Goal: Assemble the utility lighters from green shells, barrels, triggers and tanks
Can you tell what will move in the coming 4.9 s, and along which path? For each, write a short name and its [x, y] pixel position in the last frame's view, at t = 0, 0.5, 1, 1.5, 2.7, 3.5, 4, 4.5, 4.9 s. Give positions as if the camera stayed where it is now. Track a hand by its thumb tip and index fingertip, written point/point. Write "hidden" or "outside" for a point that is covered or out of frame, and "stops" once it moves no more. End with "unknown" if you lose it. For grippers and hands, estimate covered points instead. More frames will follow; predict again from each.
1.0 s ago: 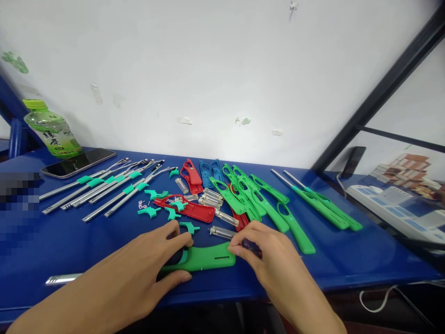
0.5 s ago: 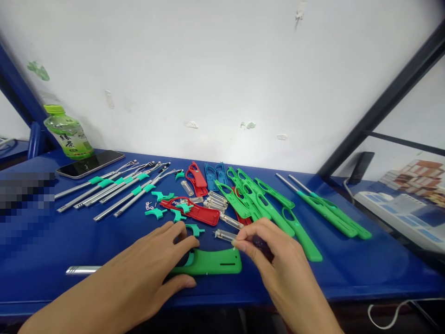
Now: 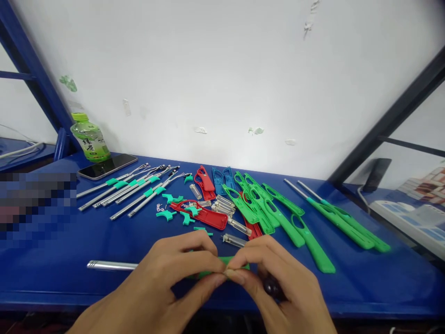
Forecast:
green lighter body shell: [226, 264] [226, 264] [213, 268] [235, 261] [256, 272] [300, 292] [339, 308] [261, 269] [242, 274]
metal barrel with teal collar: [122, 266] [122, 266] [142, 268] [123, 221] [118, 266] hidden hidden [188, 263] [187, 262]
teal trigger: hidden [199, 263] [198, 263] [222, 252] hidden hidden hidden [240, 262] [226, 272]
small screwdriver with dark red handle: [271, 286] [286, 281] [287, 287] [288, 291] hidden hidden hidden [339, 282] [294, 285]
left hand: [218, 261]/[226, 282] [147, 203]/[147, 210] [170, 260]/[173, 252] [173, 251]/[191, 247] [205, 274]/[211, 270] unknown
right hand: [231, 263]/[230, 272] [250, 253]/[242, 263] [244, 280]/[238, 257] [249, 276]/[246, 259] unknown

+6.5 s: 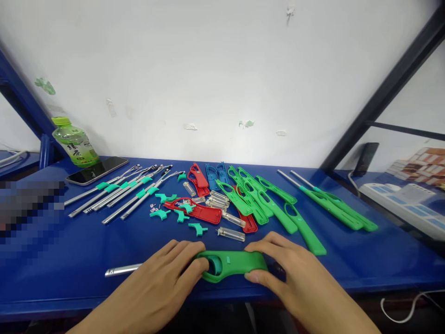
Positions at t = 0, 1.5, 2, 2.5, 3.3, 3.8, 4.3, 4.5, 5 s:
metal barrel with teal collar: [125, 270] [134, 250] [127, 258] [134, 257] [127, 257] [161, 254] [161, 254] [140, 257] [143, 260]
teal trigger: [216, 265] [218, 260] [218, 260] [218, 260] [211, 259] [161, 193] hidden hidden hidden
left hand: [186, 267]/[208, 267] [190, 254]/[203, 250] [192, 253]/[204, 246] [196, 246]/[205, 258] [171, 254]/[197, 258] [153, 191]/[151, 199] [185, 198]/[185, 199] [215, 240]/[224, 243] [216, 245]/[221, 255]
right hand: [250, 270]/[240, 255] [345, 227]/[337, 233] unknown

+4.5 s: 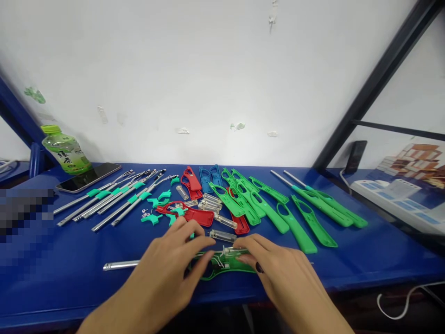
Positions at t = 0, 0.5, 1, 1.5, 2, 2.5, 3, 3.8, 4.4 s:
green lighter body shell: [224, 264] [224, 263] [225, 263] [224, 260] [213, 264] [213, 264] [213, 264] [218, 262] [219, 267]
metal barrel with teal collar: [129, 264] [133, 267] [134, 272] [129, 274] [146, 271] [146, 271] [146, 271] [163, 263] [100, 273]
clear fuel tank: [235, 251] [232, 251] [236, 253] [226, 247] [219, 258] [212, 216] [209, 204] hidden hidden
left hand: [205, 244]/[215, 246] [207, 249]/[212, 258] [204, 250]/[209, 260] [213, 254]/[217, 245] [206, 254]/[207, 266] [154, 207]/[150, 215] [142, 208]/[147, 214] [162, 265]/[167, 264] [184, 267]/[184, 264]
right hand: [252, 256]/[235, 254] [245, 247]/[233, 248] [262, 249]/[246, 247] [244, 252]/[229, 242] [243, 259]/[221, 251] [221, 219]/[217, 218] [211, 205]/[216, 201] [248, 268]/[235, 258] [245, 273]/[232, 267]

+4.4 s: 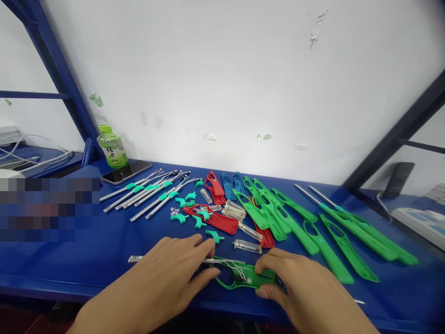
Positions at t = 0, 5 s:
assembled green utility lighter: [362, 235] [239, 290]
left hand: [212, 269]/[210, 266] [197, 260]/[220, 258]

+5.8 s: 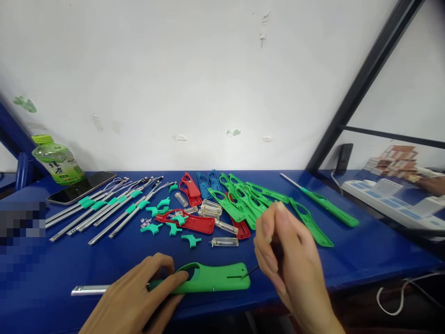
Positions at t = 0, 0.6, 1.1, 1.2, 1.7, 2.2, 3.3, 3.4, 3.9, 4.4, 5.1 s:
small screwdriver with dark red handle: [275, 250] [272, 242] [259, 246] [254, 248] [259, 252] [253, 246] [252, 244] [253, 241] [253, 245] [253, 242] [253, 241]
left hand: [174, 291]/[187, 275] [176, 292]/[189, 272] [176, 292]/[190, 262] [176, 291]/[190, 260] [175, 291]/[191, 263] stops
right hand: [275, 201]/[267, 243] [267, 199]/[262, 231] [267, 217]/[258, 238] [255, 227]/[255, 237] [259, 239]/[251, 241] [256, 235]/[241, 235] [249, 236]/[245, 231] [253, 231]/[243, 224] [250, 236]/[246, 235] [252, 236]/[244, 227] [251, 236]/[246, 225]

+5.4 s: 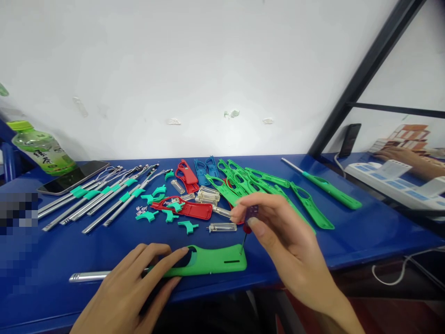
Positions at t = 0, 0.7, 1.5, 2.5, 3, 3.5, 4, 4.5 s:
small screwdriver with dark red handle: [248, 225] [250, 233] [253, 227] [283, 218] [280, 220] [280, 222] [268, 232] [268, 226]
assembled green utility lighter: [200, 261] [199, 260] [199, 260] [136, 216] [117, 234] [117, 242] [173, 232] [206, 232]
left hand: [175, 277]/[187, 249] [174, 275]/[186, 249] [173, 276]/[186, 249] [107, 226]/[114, 224] [96, 227]/[96, 243] [104, 234]/[94, 256] [149, 251]/[150, 232] [187, 255]/[187, 238]
right hand: [248, 221]/[241, 207] [246, 227]/[243, 225] [259, 216]/[243, 213] [296, 206]/[295, 206] [289, 207]/[290, 207] [288, 208]/[286, 203] [234, 224]/[232, 217] [237, 207]/[233, 218]

